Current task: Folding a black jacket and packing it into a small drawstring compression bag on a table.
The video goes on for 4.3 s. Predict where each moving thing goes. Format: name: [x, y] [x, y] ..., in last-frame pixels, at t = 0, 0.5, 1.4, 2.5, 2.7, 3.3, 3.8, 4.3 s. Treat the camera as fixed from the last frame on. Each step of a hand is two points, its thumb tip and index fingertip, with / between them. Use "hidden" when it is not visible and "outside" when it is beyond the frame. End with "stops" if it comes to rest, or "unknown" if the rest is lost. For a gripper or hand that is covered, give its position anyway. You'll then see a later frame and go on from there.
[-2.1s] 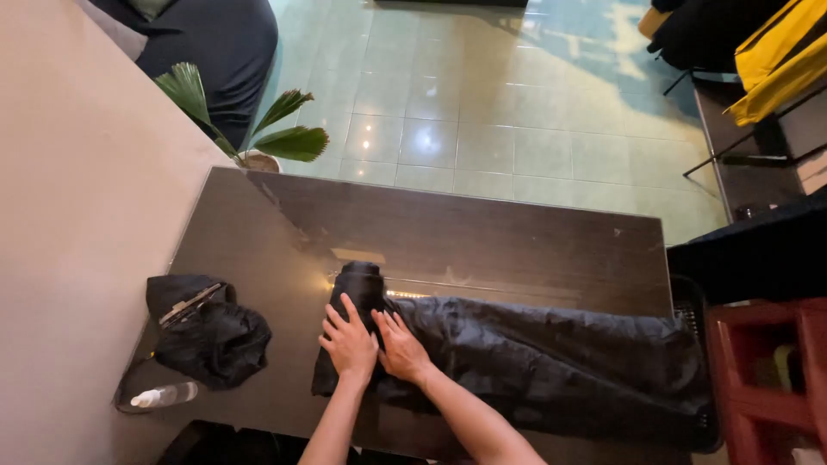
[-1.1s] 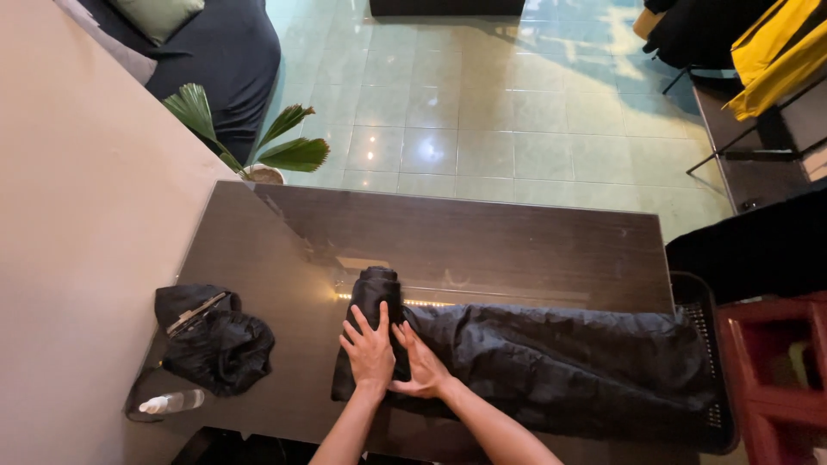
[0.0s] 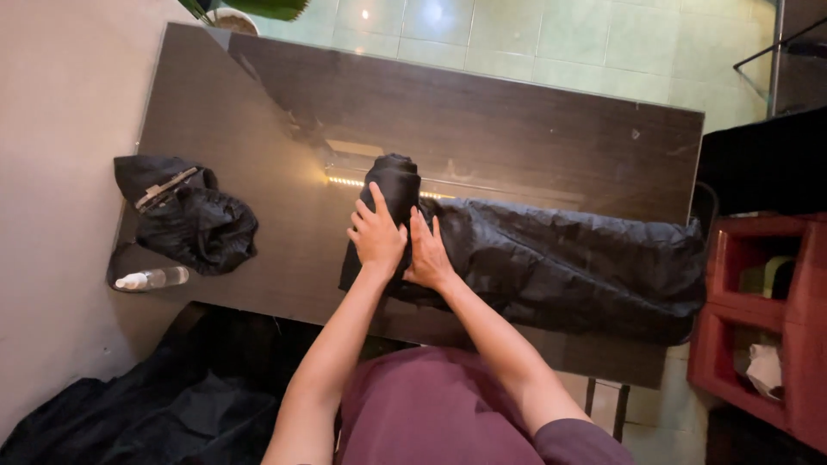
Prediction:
black jacket: [510, 261] [514, 262] [516, 264] [526, 267] [525, 266] [535, 263] [540, 266] [532, 267]
left hand: [402, 228]/[370, 184] [401, 199]/[383, 174] [426, 198]/[416, 179] [406, 235]/[372, 198] [420, 237]/[389, 199] [441, 250]/[411, 201] [444, 247]/[406, 194] [447, 208]/[424, 147]
right hand: [408, 266]/[413, 215] [401, 272]/[410, 216] [403, 274]/[404, 226] [417, 279]/[417, 231] [424, 279]/[423, 226] [421, 287]/[438, 223] [427, 284]/[458, 224] [412, 286]/[460, 227]

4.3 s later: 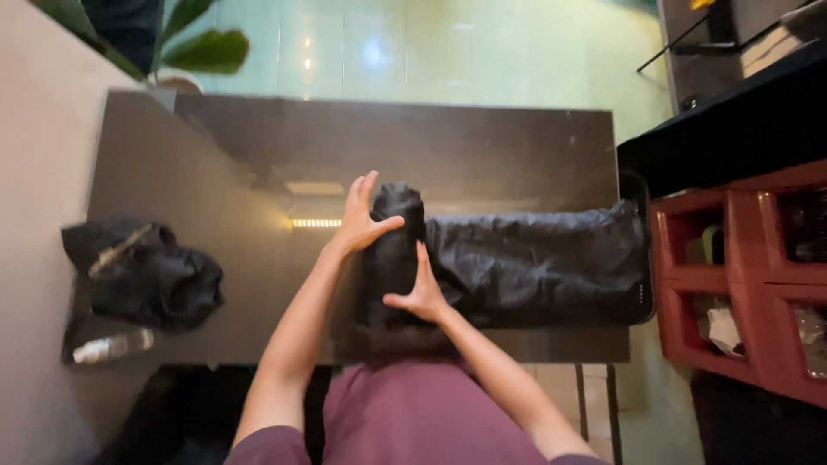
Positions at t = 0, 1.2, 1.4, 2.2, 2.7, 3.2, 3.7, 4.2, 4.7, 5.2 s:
black jacket: [491, 265] [486, 266] [486, 259] [475, 249] [477, 257] [484, 259] [487, 257] [489, 258] [474, 249] [446, 237]
left hand: [404, 223]/[374, 171] [396, 218]/[386, 194] [387, 235]/[351, 213] [357, 237]/[320, 213] [385, 235]/[334, 206] [388, 241]/[356, 197] [397, 246]/[365, 198] [400, 239]/[360, 204] [375, 230]/[337, 199] [353, 227]/[310, 185]
right hand: [384, 302]/[420, 240] [377, 272]/[425, 241] [367, 267]/[410, 236] [345, 262]/[380, 230] [351, 278]/[400, 232] [377, 271]/[397, 240] [362, 278]/[417, 237] [385, 270]/[416, 238] [409, 255]/[421, 233] [387, 258]/[410, 230]

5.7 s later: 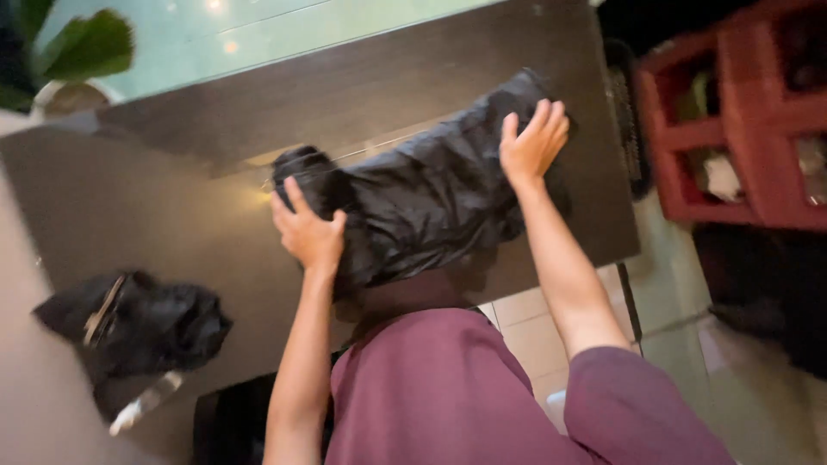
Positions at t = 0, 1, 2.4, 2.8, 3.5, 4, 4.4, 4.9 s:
black jacket: [420, 196] [422, 203] [428, 206] [436, 210] [434, 214] [443, 212] [449, 214] [459, 217]
left hand: [337, 216]/[288, 178] [334, 215]/[285, 179] [351, 215]/[306, 172] [353, 217]/[311, 171] [364, 198]/[357, 165] [382, 191]/[378, 165] [392, 208]/[381, 171] [403, 216]/[390, 179]
right hand: [512, 119]/[544, 101] [562, 161]/[576, 163] [451, 238]/[450, 197] [418, 249]/[408, 199] [408, 258]/[396, 206] [410, 260]/[403, 210] [410, 263]/[403, 208] [400, 266]/[409, 194]

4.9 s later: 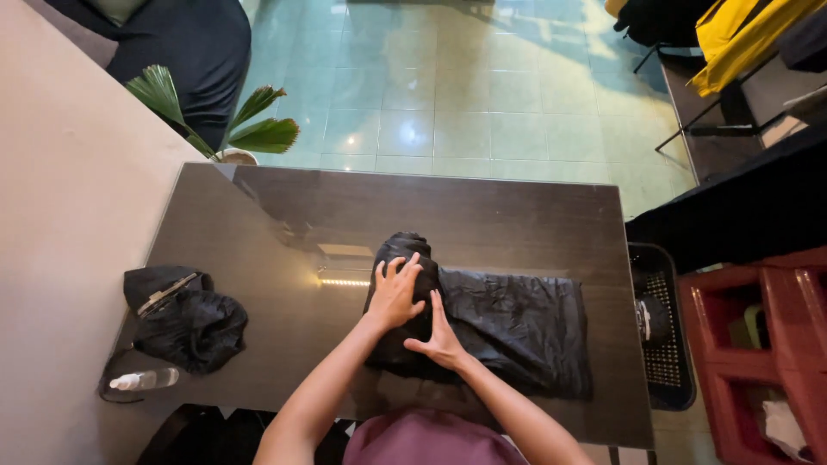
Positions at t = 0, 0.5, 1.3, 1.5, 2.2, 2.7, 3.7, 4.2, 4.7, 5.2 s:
black jacket: [468, 323] [463, 324] [468, 319] [471, 319] [491, 323] [481, 325] [465, 312] [468, 315] [468, 311] [478, 314]
left hand: [421, 304]/[421, 270] [420, 300]/[418, 264] [412, 273]/[400, 244] [431, 289]/[396, 257] [465, 303]/[441, 256] [461, 304]/[439, 256] [449, 290]/[449, 258] [479, 296]/[466, 268] [451, 308]/[455, 275] [478, 319]/[485, 285]
right hand: [402, 345]/[433, 290] [402, 346]/[435, 292] [406, 341]/[447, 285] [412, 340]/[450, 285] [449, 340]/[474, 295] [452, 347]/[472, 298] [449, 342]/[468, 299] [448, 352]/[462, 308] [457, 351]/[462, 306] [489, 347]/[489, 300]

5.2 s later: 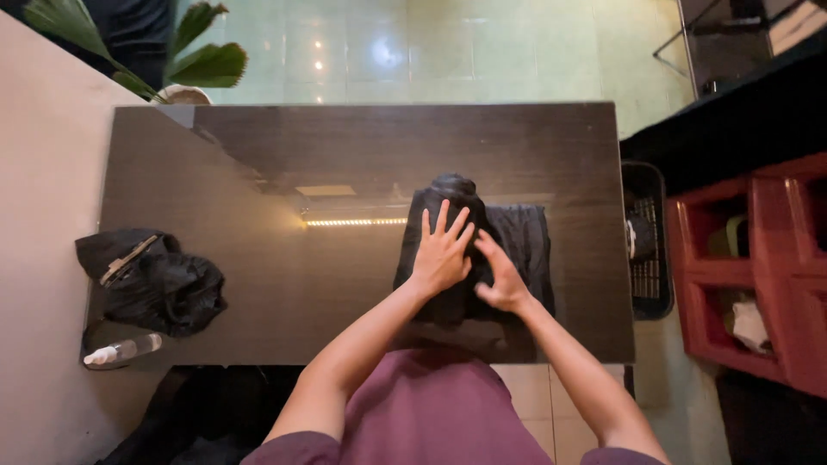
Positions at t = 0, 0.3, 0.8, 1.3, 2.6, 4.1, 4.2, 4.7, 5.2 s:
black jacket: [465, 256] [473, 256] [479, 259] [487, 259] [491, 257] [442, 258] stops
left hand: [465, 261]/[472, 225] [468, 254]/[475, 215] [474, 247]/[478, 223] [459, 222]/[473, 209] [506, 262]/[502, 219] [416, 274]/[409, 225] [415, 270]/[407, 225] [433, 282]/[425, 218] [440, 253]/[415, 231]
right hand: [477, 287]/[476, 239] [485, 248]/[479, 226] [470, 257]/[486, 232] [475, 244]/[505, 225] [494, 230]/[499, 233] [431, 287]/[445, 216] [432, 287]/[444, 214] [431, 284]/[442, 219] [434, 266]/[461, 215]

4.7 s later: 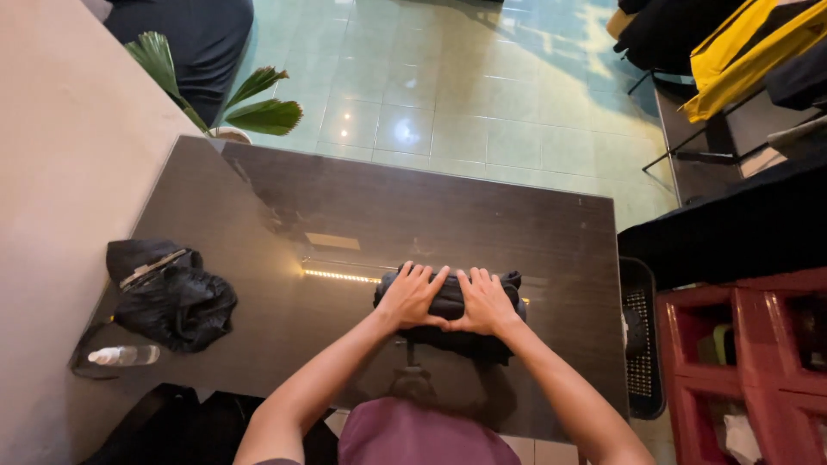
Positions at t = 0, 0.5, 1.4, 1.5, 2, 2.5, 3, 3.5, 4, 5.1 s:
black jacket: [450, 307] [450, 308] [454, 307] [454, 309] [445, 316] [376, 331] [359, 332] [365, 330] [343, 336] [334, 335]
black drawstring bag with white print: [172, 294] [172, 294] [172, 294] [172, 294] [172, 294] [172, 294] [164, 281] [194, 253] [234, 247] [245, 269]
left hand: [446, 329]/[446, 269] [456, 303]/[435, 280] [456, 292]/[434, 283] [459, 293]/[438, 283] [439, 301]/[419, 292] [361, 308]/[344, 305] [181, 289]/[156, 289] [232, 232]/[236, 228] [271, 275]/[278, 268] [271, 341]/[266, 332]
right hand: [443, 332]/[460, 273] [448, 315]/[479, 271] [449, 327]/[459, 260] [451, 322]/[464, 258] [435, 323]/[449, 279] [361, 339]/[377, 301] [349, 340]/[369, 312] [359, 315]/[382, 314] [343, 342]/[358, 324] [331, 320]/[336, 299]

